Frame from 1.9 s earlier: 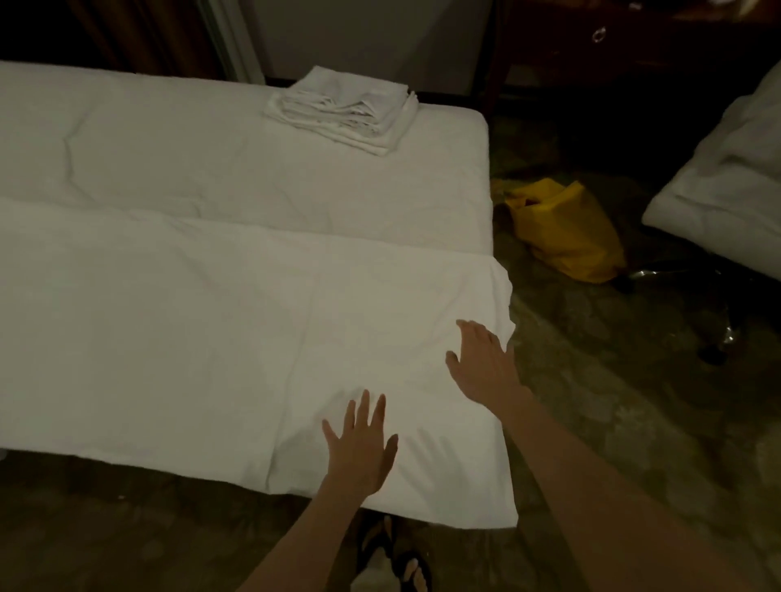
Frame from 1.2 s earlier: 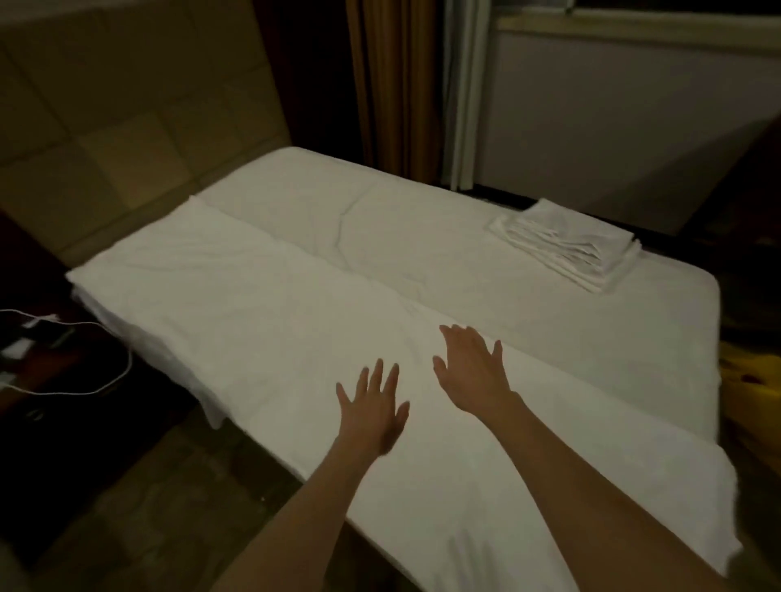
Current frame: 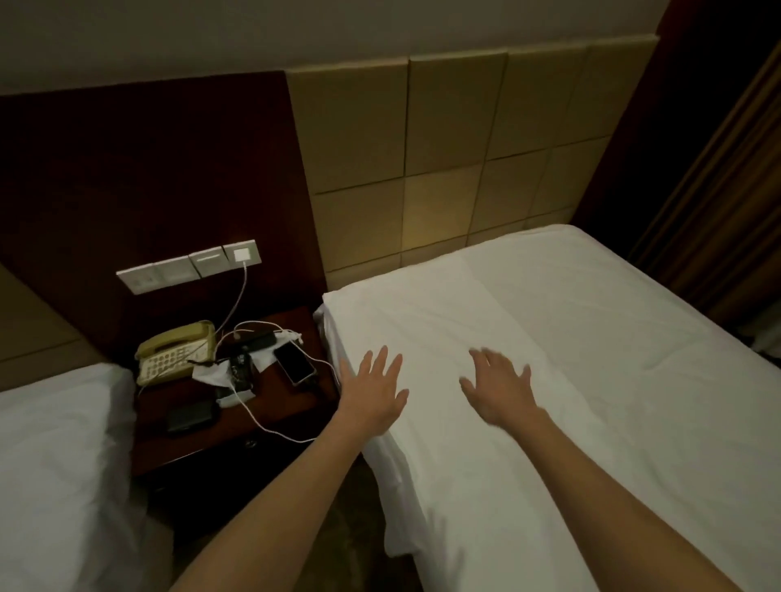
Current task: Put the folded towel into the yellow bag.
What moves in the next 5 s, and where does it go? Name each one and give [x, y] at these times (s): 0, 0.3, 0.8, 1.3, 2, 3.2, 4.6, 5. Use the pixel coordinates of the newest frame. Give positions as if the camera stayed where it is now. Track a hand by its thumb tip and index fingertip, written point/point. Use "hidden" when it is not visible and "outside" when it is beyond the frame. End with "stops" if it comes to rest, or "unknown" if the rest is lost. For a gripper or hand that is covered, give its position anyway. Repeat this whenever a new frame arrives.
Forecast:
long white sheet, folded lengthwise: [488, 464] [488, 464] [488, 464] [488, 464] [407, 304] [419, 314] [462, 356] [497, 398]
left hand: [408, 384]/[399, 348] [392, 321]/[384, 299] [360, 287]/[352, 278] [340, 304]/[320, 302] [366, 293]/[360, 294] [368, 301]/[361, 305] [404, 357]/[404, 357] [434, 424]/[435, 424]
right hand: [462, 374]/[472, 346] [446, 299]/[455, 284] [415, 270]/[421, 263] [399, 283]/[403, 278] [389, 291]/[390, 284] [420, 299]/[418, 302] [488, 305]/[484, 307] [518, 353]/[519, 345]

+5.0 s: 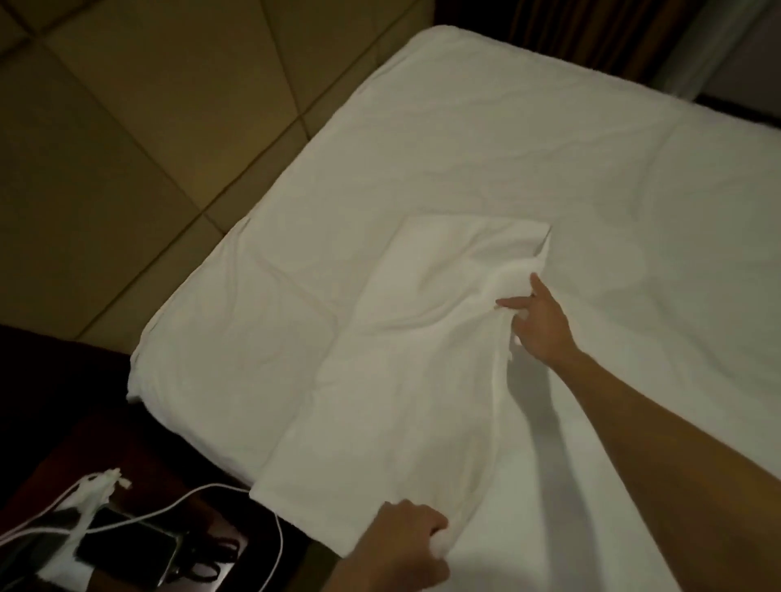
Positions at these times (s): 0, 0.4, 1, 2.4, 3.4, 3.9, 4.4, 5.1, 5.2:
long white sheet, folded lengthwise: [512, 427] [532, 465] [656, 528] [607, 533] [650, 574] [581, 495] [534, 466] [528, 449] [525, 453]
left hand: [443, 559]/[441, 546] [451, 552]/[438, 547] outside [389, 468]/[368, 460] [394, 427]/[386, 428] [376, 443]/[368, 444] [396, 420]/[389, 432] [364, 470]/[357, 497] [358, 473]/[361, 481]
right hand: [495, 310]/[487, 291] [490, 357]/[519, 369] [630, 379]/[627, 370] [611, 559]/[614, 590] outside [515, 315]/[523, 304] [495, 264]/[500, 269] [425, 384]/[426, 377] [419, 392]/[413, 379]

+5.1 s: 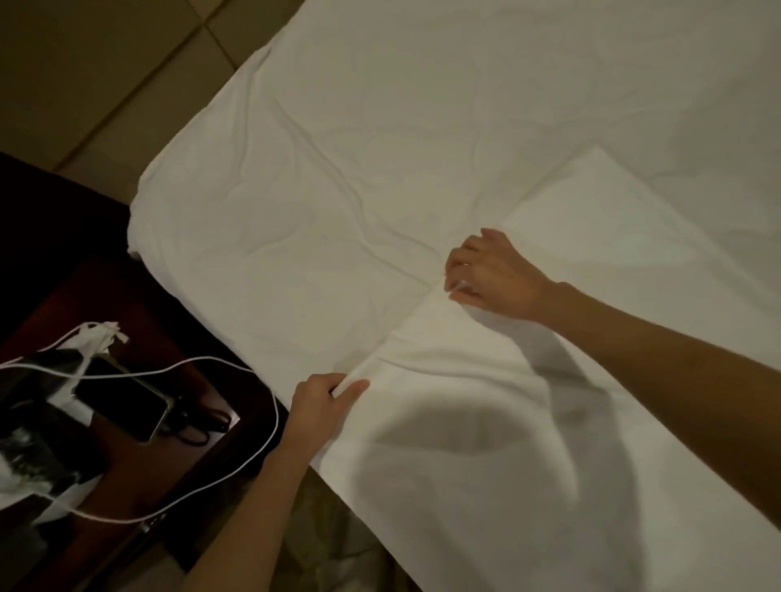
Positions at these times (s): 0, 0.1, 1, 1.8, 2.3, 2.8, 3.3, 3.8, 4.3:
long white sheet, folded lengthwise: [561, 403] [555, 407] [543, 426] [555, 413] [589, 395] [593, 372] [578, 378] [574, 390] [551, 410]
left hand: [366, 381]/[353, 407] [359, 382]/[361, 391] [317, 430]/[317, 422] [308, 436]/[308, 429] [386, 343]/[388, 348] [371, 364]/[355, 384] [379, 373]/[377, 376] [361, 391]/[353, 399] [363, 401]/[356, 397]
right hand: [457, 303]/[460, 296] [447, 311]/[443, 294] [500, 237]/[494, 230] [516, 208]/[523, 215] [600, 152]/[611, 143] [594, 134]/[609, 133] [484, 203]/[477, 188] [513, 218]/[513, 183] [441, 298]/[435, 272]

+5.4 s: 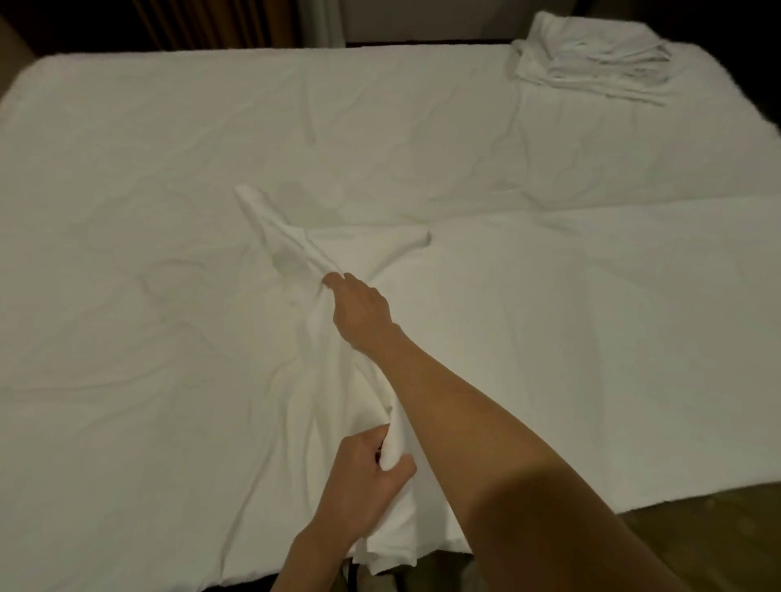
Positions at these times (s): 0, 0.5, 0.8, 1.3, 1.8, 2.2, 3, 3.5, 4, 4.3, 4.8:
long white sheet, folded lengthwise: [525, 366] [663, 339] [700, 329] [638, 342] [664, 320] [637, 308] [665, 321] [654, 337] [676, 335] [745, 337] [711, 339]
left hand: [416, 451]/[398, 476] [644, 417]/[633, 421] [777, 399]/[750, 390] [511, 399]/[463, 383] [677, 311]/[634, 291] [656, 327]/[629, 312] [730, 388]/[696, 369] [579, 374]/[551, 360] [615, 432]/[559, 398] outside/[687, 364] outside/[717, 399]
right hand: [345, 292]/[329, 275] [529, 254]/[515, 213] [641, 242]/[625, 213] [625, 268]/[634, 273] [614, 241]/[612, 258] [574, 214]/[570, 223] [639, 265]/[634, 273] [668, 353]/[678, 365] [694, 355]/[696, 351] [676, 330]/[666, 325] [705, 360]/[694, 349]

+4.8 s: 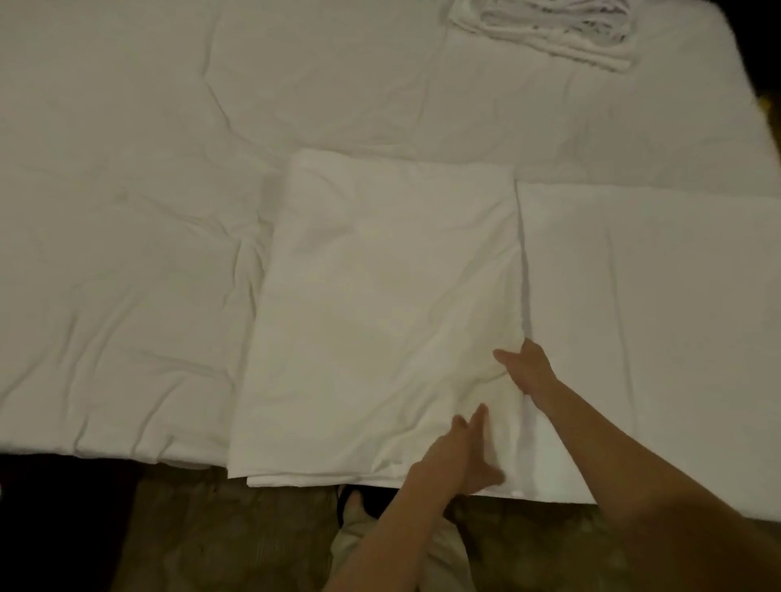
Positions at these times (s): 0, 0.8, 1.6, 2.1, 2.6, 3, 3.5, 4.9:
long white sheet, folded lengthwise: [512, 336] [492, 339] [277, 315] [188, 307] [167, 290] [153, 274] [173, 274] [256, 284]
left hand: [503, 470]/[478, 397] [330, 367]/[310, 345] outside outside [28, 185]/[57, 203] [13, 167]/outside [49, 155]/[57, 156] [198, 170]/[210, 170]
right hand: [492, 356]/[500, 345] [438, 357]/[460, 337] [19, 291]/[64, 266] [193, 287]/[239, 291] [212, 207]/[255, 232] [213, 204]/[231, 208] [225, 188]/[244, 194] [34, 301]/[75, 295]

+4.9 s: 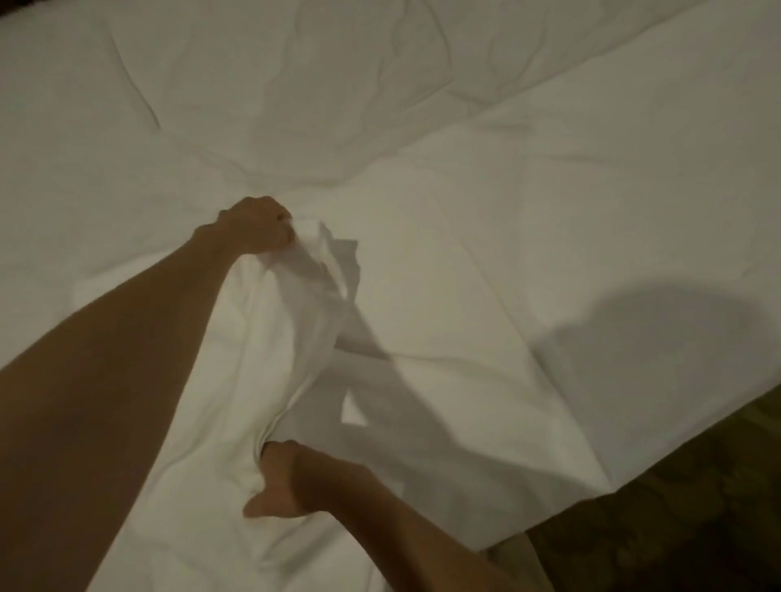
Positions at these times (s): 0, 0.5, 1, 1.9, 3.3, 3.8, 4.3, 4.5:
long white sheet, folded lengthwise: [451, 317] [426, 331] [394, 348] [411, 359] [403, 376] [419, 370] [406, 367] [372, 388]

